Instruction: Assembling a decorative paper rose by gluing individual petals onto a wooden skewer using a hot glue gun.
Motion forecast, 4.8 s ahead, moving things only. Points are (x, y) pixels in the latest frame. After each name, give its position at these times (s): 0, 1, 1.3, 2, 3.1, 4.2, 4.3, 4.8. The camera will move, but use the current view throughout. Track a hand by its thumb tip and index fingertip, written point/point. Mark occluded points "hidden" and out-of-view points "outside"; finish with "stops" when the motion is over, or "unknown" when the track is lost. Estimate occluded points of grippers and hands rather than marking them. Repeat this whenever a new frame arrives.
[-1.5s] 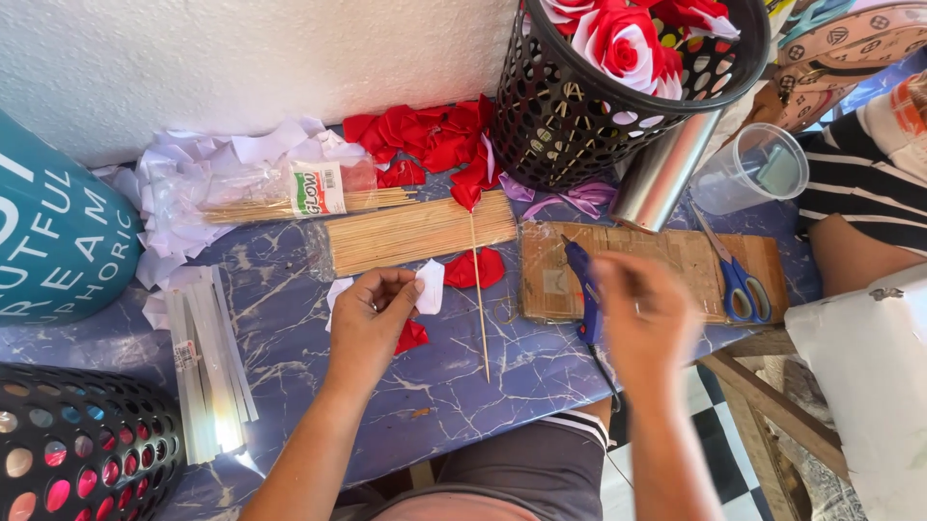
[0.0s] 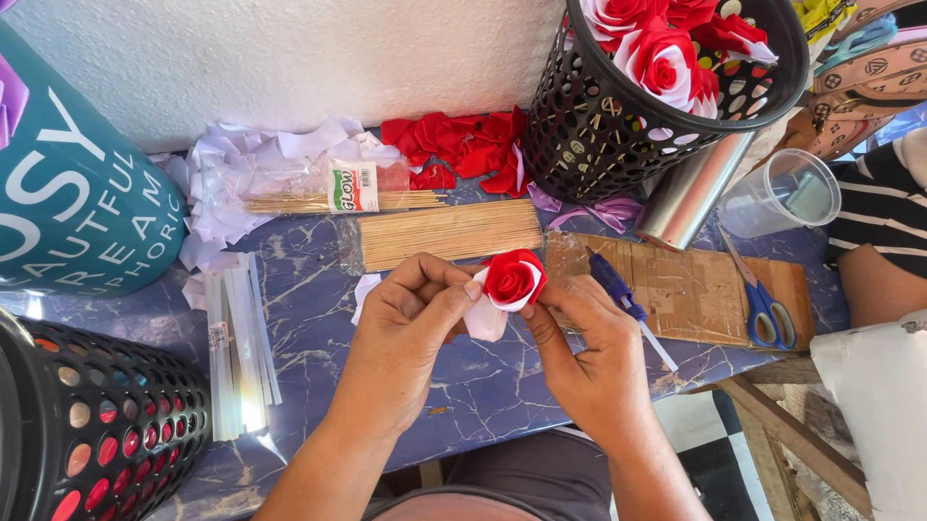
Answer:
red and white rose on a wooden skewer: (513, 281) (502, 298) (507, 293) (497, 302) (502, 277) (474, 230) (472, 225) (456, 218)
white petal: (365, 294) (365, 294) (365, 294) (365, 294) (365, 294) (365, 294) (365, 294) (426, 286)
left hand: (475, 282)/(471, 292) (503, 334)/(457, 287) (507, 333)/(465, 288) (507, 332)/(454, 290) (514, 326)/(480, 282) (403, 257)/(390, 238) (387, 280)/(394, 271) (419, 290)/(427, 282)
right hand: (526, 305)/(520, 297) (515, 318)/(520, 306) (520, 318)/(525, 318) (522, 320)/(531, 322) (509, 321)/(511, 309) (496, 297)/(493, 293) (492, 284)/(488, 280) (578, 351)/(577, 365)

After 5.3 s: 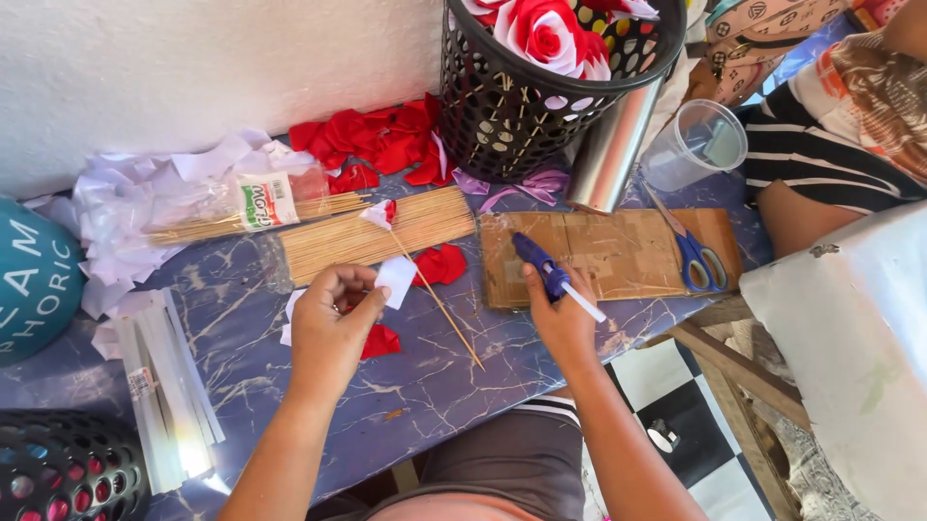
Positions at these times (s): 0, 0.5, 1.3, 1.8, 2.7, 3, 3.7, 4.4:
red and white rose on a wooden skewer: (382, 216) (382, 216) (382, 216) (382, 216) (399, 186) (444, 226) (418, 262) (408, 276)
blue hot glue gun: (542, 266) (462, 295) (530, 266) (544, 265) stops
white petal: (395, 279) (380, 280) (373, 280) (378, 281) (296, 289) (297, 299) (282, 319) (266, 317)
left hand: (382, 296)/(374, 280) (378, 291)/(374, 285) (369, 293)/(366, 286) (370, 290)/(365, 282) (329, 280)/(330, 281) (375, 273)/(373, 273) (384, 279)/(381, 283) (409, 310)/(365, 292)
right hand: (528, 267)/(546, 284) (454, 297)/(483, 315) (516, 270)/(525, 298) (567, 291)/(612, 263) (415, 220)/(412, 215) (458, 254)/(458, 238) (435, 284)/(437, 277) (431, 300)/(432, 294)

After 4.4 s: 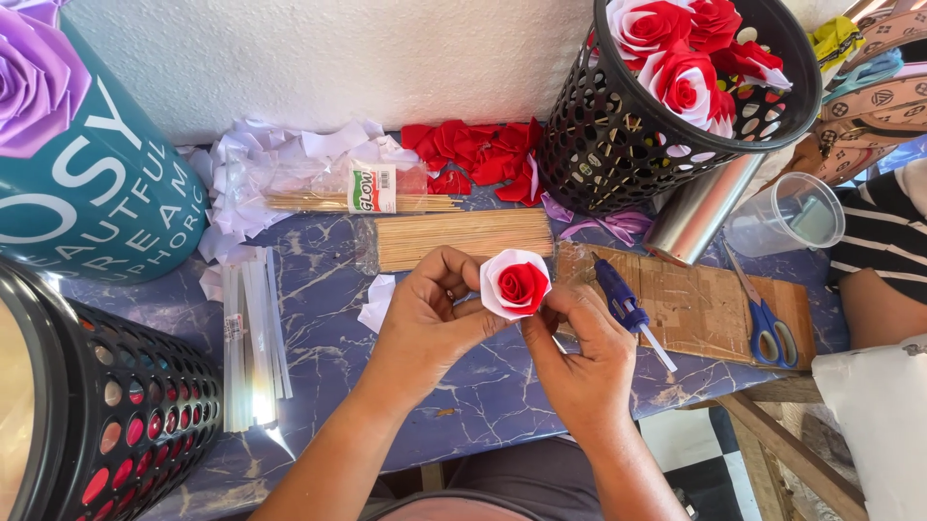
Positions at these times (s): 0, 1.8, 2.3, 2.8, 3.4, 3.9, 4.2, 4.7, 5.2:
red and white rose on a wooden skewer: (516, 284) (483, 216) stops
blue hot glue gun: (618, 297) (618, 297) (618, 297) (618, 297) (618, 297) (618, 297) (626, 304) (574, 316) (579, 316)
red petal: (448, 341) (448, 341) (460, 348) hidden hidden (427, 264) (466, 280) (483, 281) (487, 282)
right hand: (528, 310)/(533, 305) (514, 268)/(513, 262) (564, 358)/(558, 355) (504, 318)/(489, 326) (492, 324)/(493, 329) (574, 372)/(594, 397) (592, 332)/(623, 331) (545, 325)/(558, 337) (534, 332)/(552, 359)

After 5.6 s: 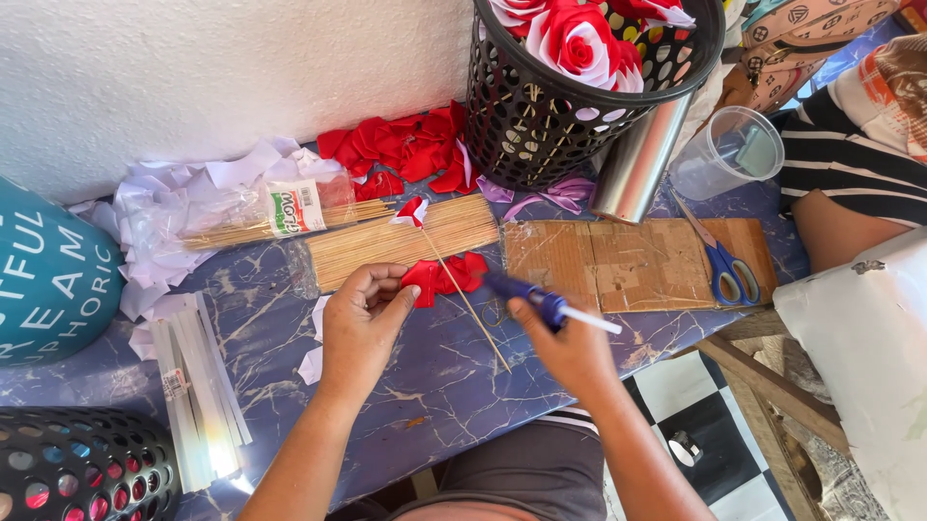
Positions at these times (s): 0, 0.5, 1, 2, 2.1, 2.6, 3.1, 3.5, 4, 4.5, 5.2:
red and white rose on a wooden skewer: (413, 213) (413, 213) (412, 211) (459, 250) (453, 254) (447, 261) (435, 260) (407, 260) (428, 245) (434, 228) (398, 233)
red petal: (420, 282) (400, 280) (372, 294) (429, 280) (429, 282) (423, 269) (408, 267) hidden hidden hidden hidden
left hand: (414, 291)/(406, 273) (391, 283)/(384, 279) (359, 288)/(357, 283) (415, 258)/(417, 257) (413, 257)/(415, 256) (411, 284)/(402, 257) (444, 291)/(393, 255) (425, 272)/(376, 239) (426, 282)/(410, 274) (328, 272)/(355, 279) (426, 308)/(412, 289)
right hand: (509, 311)/(531, 324) (603, 311)/(623, 283) (423, 235)/(427, 232) (468, 268)/(476, 254) (470, 270)/(476, 259) (460, 274)/(462, 267) (449, 285)/(448, 280) (435, 298)/(433, 293) (452, 293)/(451, 286) (453, 275)/(454, 265) (415, 278)/(418, 268)

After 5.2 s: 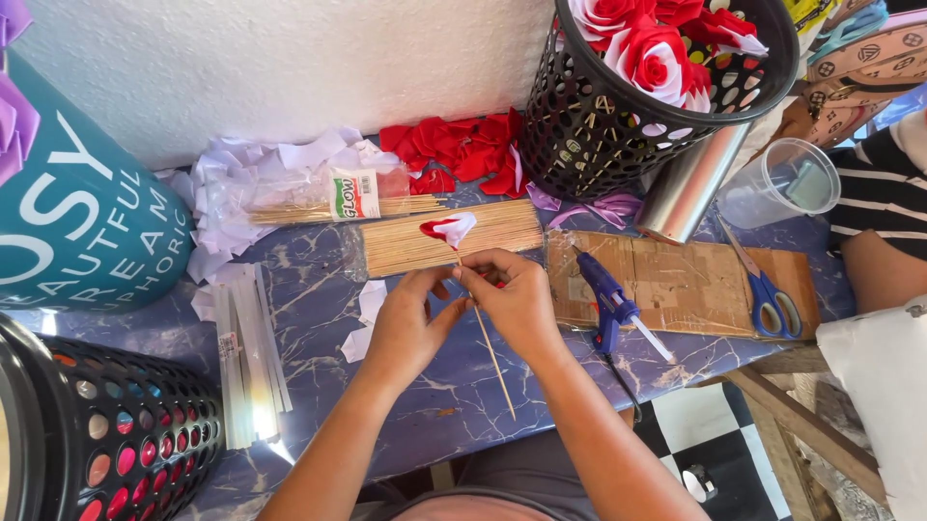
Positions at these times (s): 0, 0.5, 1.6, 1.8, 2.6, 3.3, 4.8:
red and white rose on a wooden skewer: (449, 230) (480, 222) (470, 220) stops
blue hot glue gun: (607, 295) (607, 295) (589, 294) (550, 319) (539, 328) (586, 281) (586, 281)
red petal: (419, 310) (419, 310) (472, 289) (473, 282) (478, 281) (487, 258) (394, 254)
left hand: (466, 306)/(454, 285) (243, 253)/(256, 262) (449, 294)/(447, 286) (451, 294)/(447, 291) (458, 292)/(453, 291) (450, 267)/(443, 276) (386, 261)/(384, 264)
right hand: (459, 276)/(462, 267) (488, 262)/(490, 255) (566, 292)/(577, 314) (525, 318)/(541, 336) (521, 327)/(544, 356) (592, 337)/(597, 337) (477, 237)/(474, 236)

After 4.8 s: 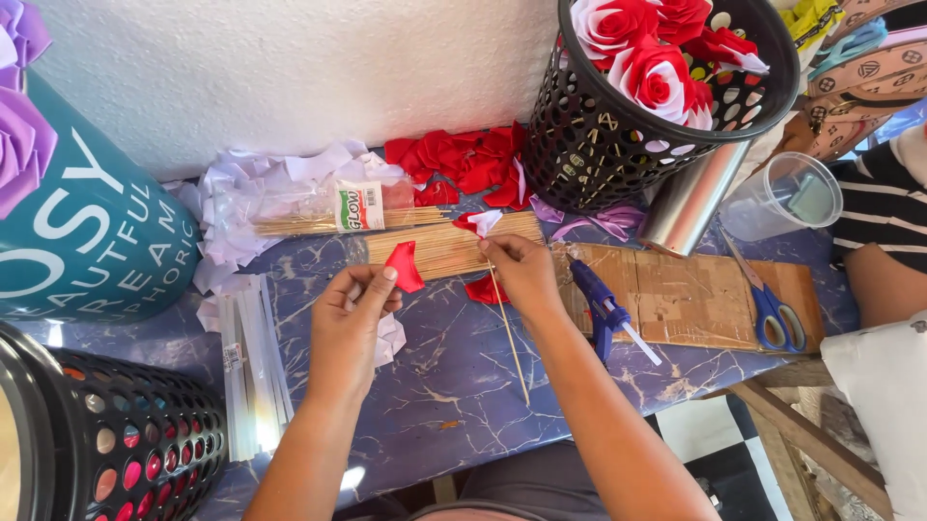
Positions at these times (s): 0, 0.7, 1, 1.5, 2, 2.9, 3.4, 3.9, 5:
red and white rose on a wooden skewer: (478, 223) (519, 271) (508, 280) (508, 275) (505, 283) (503, 318) (490, 324) (475, 296) (528, 334)
red petal: (404, 268) (477, 278) (476, 283) (480, 288) (476, 285) (467, 318) hidden hidden hidden
left hand: (393, 270)/(390, 273) (460, 272)/(461, 275) (465, 277)/(465, 277) (461, 274)/(457, 282) (457, 280)/(457, 289) (507, 352)/(468, 264) (511, 345)/(476, 289) (494, 330)/(481, 320) (501, 364)/(471, 269)
right hand: (482, 246)/(480, 245) (523, 289)/(524, 273) (515, 297)/(517, 291) (520, 308)/(528, 304) (516, 310)/(523, 313) (512, 338)/(534, 335) (509, 337)/(524, 326) (500, 332)/(500, 327) (535, 346)/(538, 323)

